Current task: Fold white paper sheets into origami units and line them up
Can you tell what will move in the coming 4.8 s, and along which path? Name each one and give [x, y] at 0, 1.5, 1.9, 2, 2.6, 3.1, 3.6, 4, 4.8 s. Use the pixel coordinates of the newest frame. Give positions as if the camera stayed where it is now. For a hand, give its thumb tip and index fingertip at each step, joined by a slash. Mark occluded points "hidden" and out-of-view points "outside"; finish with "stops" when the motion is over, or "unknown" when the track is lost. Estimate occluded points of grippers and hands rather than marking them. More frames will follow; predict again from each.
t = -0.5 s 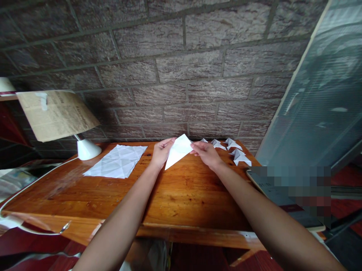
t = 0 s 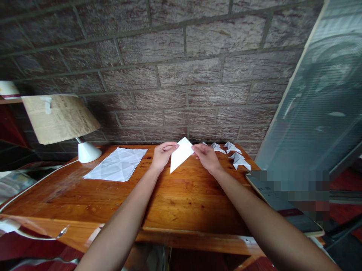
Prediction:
folded white origami paper: [181, 154] [181, 156] [179, 158] [179, 158] [181, 158] [180, 157] [180, 158] [180, 160] [191, 169]
left hand: [179, 146]/[177, 144] [181, 148]/[180, 149] [180, 148]/[180, 151] [180, 148]/[181, 151] [182, 151]/[181, 156] [184, 152]/[182, 152] [185, 153]/[182, 148] [182, 148]/[182, 149] [189, 156]/[183, 162]
right hand: [191, 147]/[190, 148] [190, 150]/[189, 151] [189, 151]/[187, 153] stops

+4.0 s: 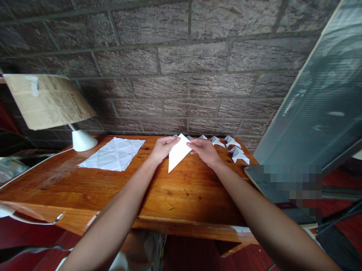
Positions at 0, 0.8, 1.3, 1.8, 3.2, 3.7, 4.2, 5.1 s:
folded white origami paper: [179, 151] [190, 161] [191, 157] [191, 151] [190, 150] [182, 139] [183, 138] [183, 136]
left hand: [181, 139]/[182, 141] [189, 148]/[182, 153] [189, 148]/[188, 148] [189, 146]/[188, 152] [186, 144]/[185, 143] [178, 139]/[175, 133] [177, 139]/[174, 134] [180, 139]/[178, 134]
right hand: [186, 144]/[185, 143] [186, 143]/[185, 144] [189, 139]/[189, 140] [193, 136]/[194, 137] [191, 137]/[193, 131] [188, 148]/[189, 133] [191, 142]/[195, 126] [187, 139]/[186, 137]

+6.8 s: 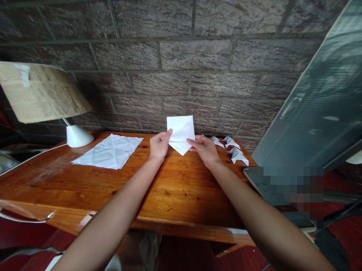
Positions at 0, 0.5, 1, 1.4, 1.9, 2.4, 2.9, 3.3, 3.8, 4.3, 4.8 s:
folded white origami paper: [181, 133] [184, 133] [183, 136] [187, 134] [186, 135] [176, 137] [175, 137] [174, 144] [181, 150] stops
left hand: [173, 130]/[173, 137] [180, 135]/[181, 141] [181, 135]/[178, 135] [183, 136]/[180, 134] [183, 138]/[181, 135] [180, 138]/[177, 135] [178, 136]/[177, 135] [175, 136]/[175, 128] [181, 141]/[181, 138] [183, 146]/[181, 139] [184, 145]/[183, 143]
right hand: [186, 139]/[188, 138] [188, 140]/[190, 139] [187, 140]/[190, 136] [191, 136]/[191, 134] [189, 137]/[194, 138] [182, 146]/[183, 142] [181, 147]/[183, 143] [182, 150]/[182, 147] [183, 142]/[183, 144] [184, 145]/[184, 143] [190, 137]/[191, 136]

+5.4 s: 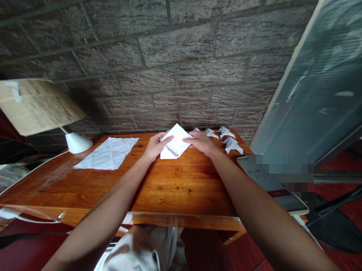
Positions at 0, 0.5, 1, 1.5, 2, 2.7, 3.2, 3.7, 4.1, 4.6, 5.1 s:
folded white origami paper: [176, 142] [173, 141] [172, 141] [177, 142] [171, 131] [178, 134] [180, 137] [179, 139] [179, 139] [176, 141] [178, 142]
left hand: [173, 136]/[172, 135] [166, 134]/[167, 135] [170, 140]/[170, 130] [171, 136]/[177, 134] [171, 133]/[169, 131] [177, 139]/[177, 135] [176, 136]/[179, 137] [177, 136]/[177, 137] [178, 140]/[180, 136] [173, 135]/[175, 133] [175, 135]/[177, 133]
right hand: [184, 139]/[183, 137] [183, 144]/[180, 141] [182, 144]/[180, 143] [189, 139]/[183, 138] [177, 134]/[182, 133] [178, 136]/[187, 127] [177, 137]/[180, 137] [177, 138]/[179, 138] [177, 138]/[179, 138] [175, 140]/[174, 142] [177, 141]/[177, 142]

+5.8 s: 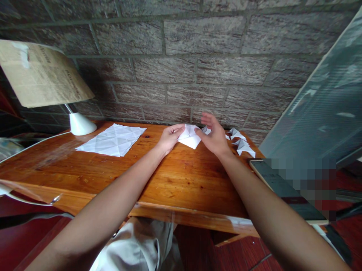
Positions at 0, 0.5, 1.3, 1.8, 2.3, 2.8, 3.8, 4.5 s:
folded white origami paper: [190, 136] [193, 141] [193, 143] [194, 141] [193, 141] [193, 141] [197, 142] [196, 140]
left hand: [187, 128]/[187, 126] [192, 131]/[193, 129] [193, 133]/[191, 131] [194, 132]/[194, 132] [195, 132]/[193, 132] [192, 132]/[192, 133] [192, 135]/[195, 130] [190, 140]/[191, 136]
right hand: [197, 128]/[200, 114] [195, 132]/[193, 129] [193, 130]/[192, 132] [197, 131]/[193, 130] [194, 131]/[192, 130] [194, 131]/[191, 130] [196, 129]/[194, 130] [196, 128]/[196, 129]

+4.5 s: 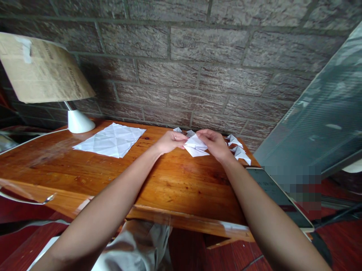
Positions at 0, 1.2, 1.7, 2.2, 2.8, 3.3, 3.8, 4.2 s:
left hand: [190, 145]/[191, 141] [192, 137]/[194, 136] [193, 138]/[195, 138] [194, 137]/[193, 141] [192, 134]/[190, 138] [193, 134]/[189, 132] [192, 133]/[191, 136] [193, 134]/[191, 138]

